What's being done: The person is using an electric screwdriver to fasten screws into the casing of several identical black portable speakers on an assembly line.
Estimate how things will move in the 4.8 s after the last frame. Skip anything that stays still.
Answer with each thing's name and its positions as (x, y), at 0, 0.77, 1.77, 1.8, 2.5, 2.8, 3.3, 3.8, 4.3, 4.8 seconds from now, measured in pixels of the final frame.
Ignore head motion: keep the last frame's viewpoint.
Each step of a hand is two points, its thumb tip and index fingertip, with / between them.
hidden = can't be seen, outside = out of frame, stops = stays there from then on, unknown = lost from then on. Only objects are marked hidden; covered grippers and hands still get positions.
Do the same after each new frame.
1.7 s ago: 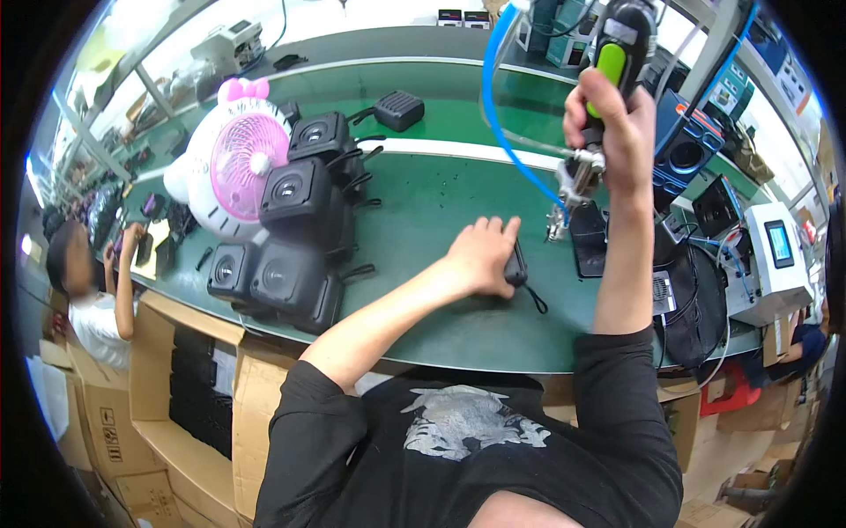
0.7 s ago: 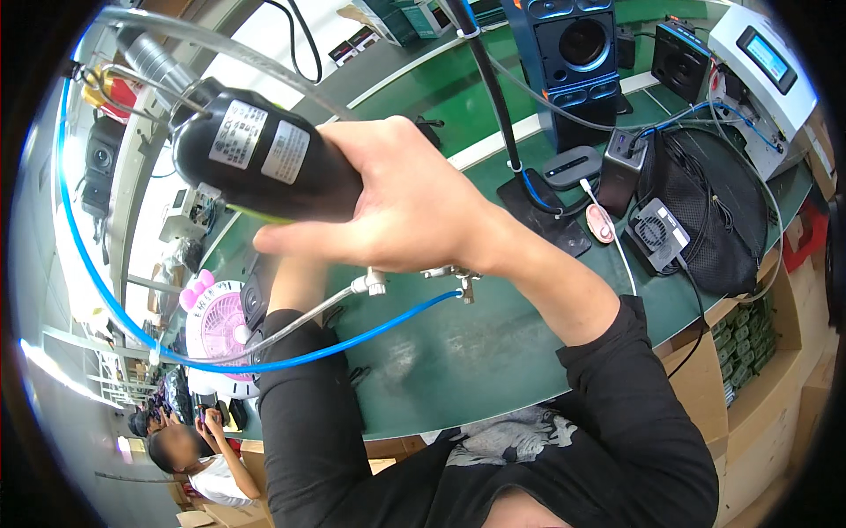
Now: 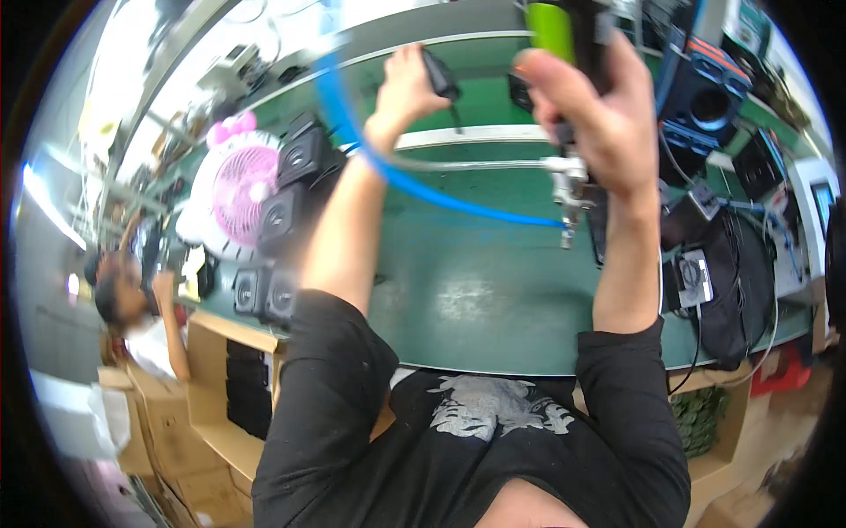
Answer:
black and green electric screwdriver: (576, 66) (506, 109) (495, 143) (505, 138) (479, 149) (488, 162) (568, 80) (577, 194) (552, 212) (578, 189)
black portable speaker: (435, 75) (486, 275) (502, 272) (503, 272) (504, 271) (504, 273) (508, 265) (513, 266) (515, 268) (479, 267)
left hand: (440, 98)/(419, 46) (482, 313)/(451, 240) (493, 302)/(474, 247) (493, 302)/(475, 247) (494, 304)/(475, 245) (497, 305)/(478, 247) (504, 303)/(482, 232) (509, 300)/(498, 238) (509, 299)/(499, 233) (511, 303)/(503, 282)
right hand: (525, 62)/(531, 52) outside/(456, 8) outside/(425, 39) outside/(418, 20) (524, 7)/(421, 86) (500, 41)/(448, 88) unknown

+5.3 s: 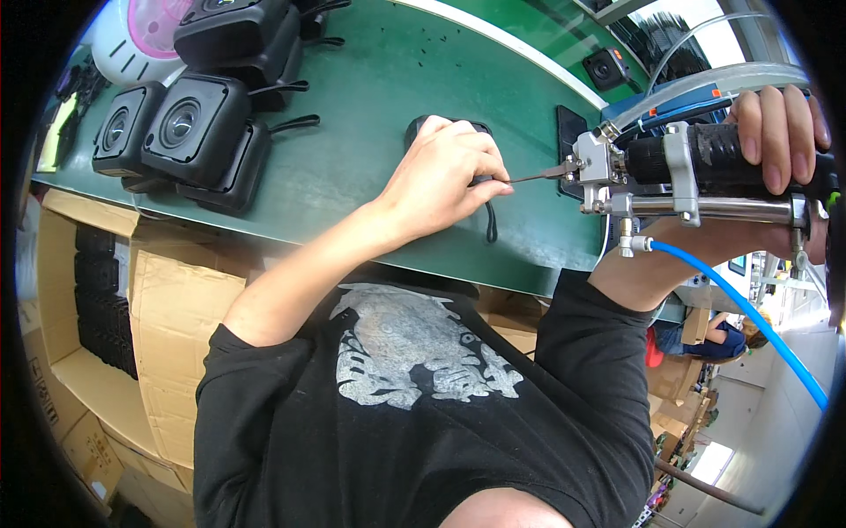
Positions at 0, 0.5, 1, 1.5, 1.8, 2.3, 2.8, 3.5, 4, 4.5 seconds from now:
black and green electric screwdriver: (720, 156) (688, 144) (661, 145) (734, 71) (697, 59) (649, 37) (622, 37) (676, 127) (623, 116) (719, 84)
black portable speaker: (456, 148) (474, 160) (477, 162) (475, 159) (468, 158) stops
left hand: (499, 193)/(494, 187) (476, 195)/(484, 114) (466, 193)/(476, 125) (475, 190)/(480, 103) (454, 198)/(444, 112) (458, 201)/(447, 116) (458, 202)/(446, 114) (458, 199)/(450, 116) (457, 197)/(452, 118) (456, 193)/(485, 114)
right hand: (832, 253)/(800, 144) (830, 236)/(786, 122) (789, 203)/(714, 116) unknown

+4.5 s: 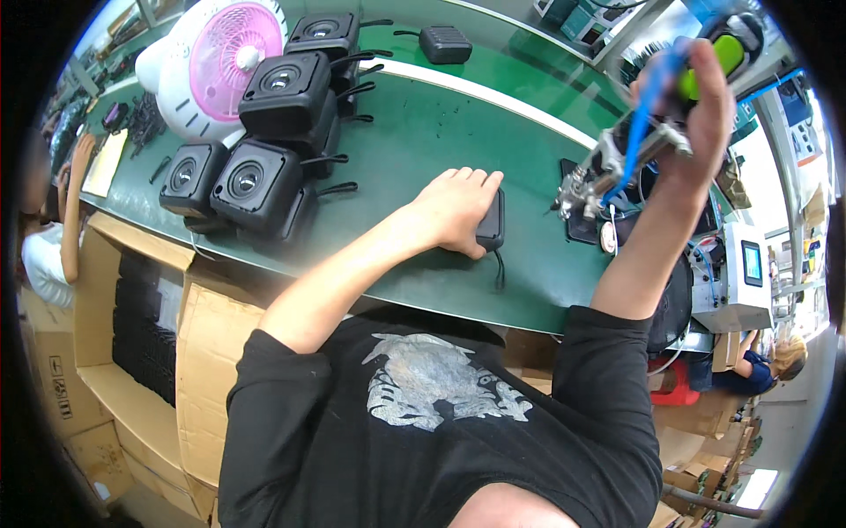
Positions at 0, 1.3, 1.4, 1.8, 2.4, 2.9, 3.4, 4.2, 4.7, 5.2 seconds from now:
black and green electric screwdriver: (668, 106) (660, 95) (660, 96) (652, 78) (643, 73) (643, 74) (642, 75) (621, 48) stops
black portable speaker: (484, 219) (481, 185) (482, 185) (479, 51) hidden hidden hidden hidden hidden hidden
black portable speaker: (446, 45) (446, 45) (446, 45) (446, 45) (446, 45) (446, 45) (446, 45) (446, 45) (468, 75) (477, 88)
left hand: (475, 247)/(494, 176) (474, 241)/(491, 150) (474, 240)/(489, 153) (527, 111)/outside unknown
right hand: (709, 58)/(676, 55) (653, 69)/(633, 65) (650, 69)/(631, 67) (626, 69)/(622, 58) (628, 69)/(615, 58) (623, 71)/(623, 68) (630, 77)/(624, 60) (624, 75)/(610, 62) (630, 70)/(613, 66) (623, 79)/(611, 64)

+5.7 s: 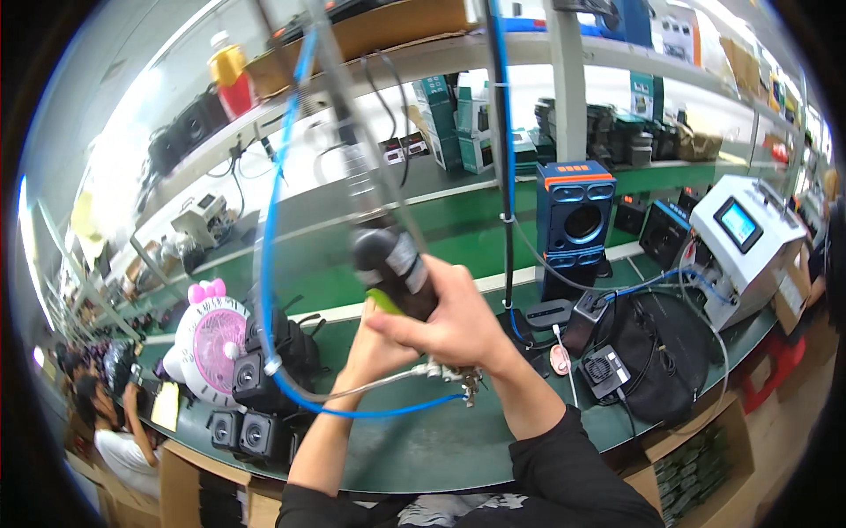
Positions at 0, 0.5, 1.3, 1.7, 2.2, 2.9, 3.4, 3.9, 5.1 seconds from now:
black and green electric screwdriver: (403, 280) (383, 244) (371, 325) (371, 327) (373, 337) (402, 382) (381, 391) (369, 327) (362, 375)
black portable speaker: (424, 330) (401, 421) (412, 418) (413, 418) (414, 417) (415, 417) (424, 410) (409, 411) (413, 410)
left hand: (429, 344)/(407, 289) (422, 446)/(387, 395) (434, 444)/(403, 393) (428, 442)/(401, 394) (432, 440)/(403, 392) (432, 440)/(403, 393) (442, 431)/(410, 384) (421, 434)/(394, 384) (427, 433)/(394, 387)
right hand: (369, 325)/(385, 283) (375, 270)/(384, 259) (342, 276)/(329, 269) (343, 279)/(329, 279) (352, 279)/(337, 287) (349, 356)/(321, 343) (350, 389)/(337, 353) (323, 266)/(294, 277) (221, 316)/(232, 329)

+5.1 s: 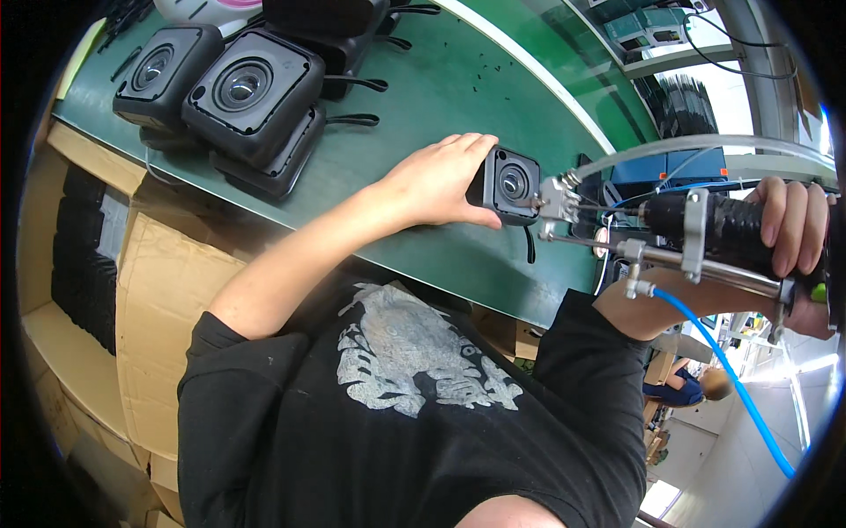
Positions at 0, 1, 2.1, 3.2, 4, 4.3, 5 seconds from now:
black and green electric screwdriver: (734, 227) (736, 206) (733, 122) (739, 176) (731, 153) (703, 135) (744, 222)
black portable speaker: (505, 185) (507, 182) (610, 90) stops
black portable speaker: hidden outside hidden (584, 83) (551, 192) (531, 184) (524, 188)
left hand: (492, 221)/(488, 137) (480, 212)/(488, 131) (487, 50)/(495, 11) (538, 100)/(563, 26) (490, 236)/(509, 138) (473, 219)/(493, 148) (482, 216)/(487, 148)

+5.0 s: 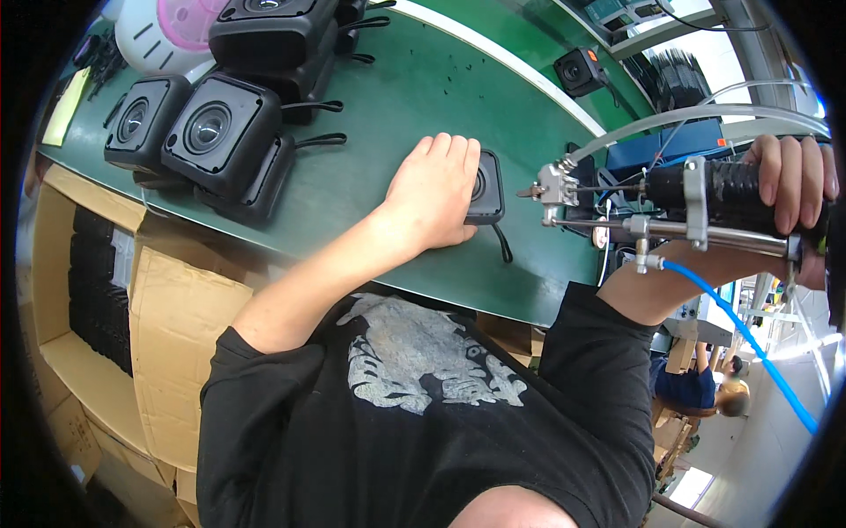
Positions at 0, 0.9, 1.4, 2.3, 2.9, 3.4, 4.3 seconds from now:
black and green electric screwdriver: (740, 191) (692, 195) (691, 108) (730, 175) (651, 184) (781, 112) (736, 61)
black portable speaker: (478, 187) (485, 190) (464, 185) (459, 185) (464, 186) (521, 197) (524, 24)
left hand: (467, 218)/(463, 150) (479, 225)/(482, 143) (466, 227)/(450, 136) (471, 224)/(453, 142) (475, 226)/(460, 141) (457, 226)/(470, 121) (523, 20)/(523, 1)

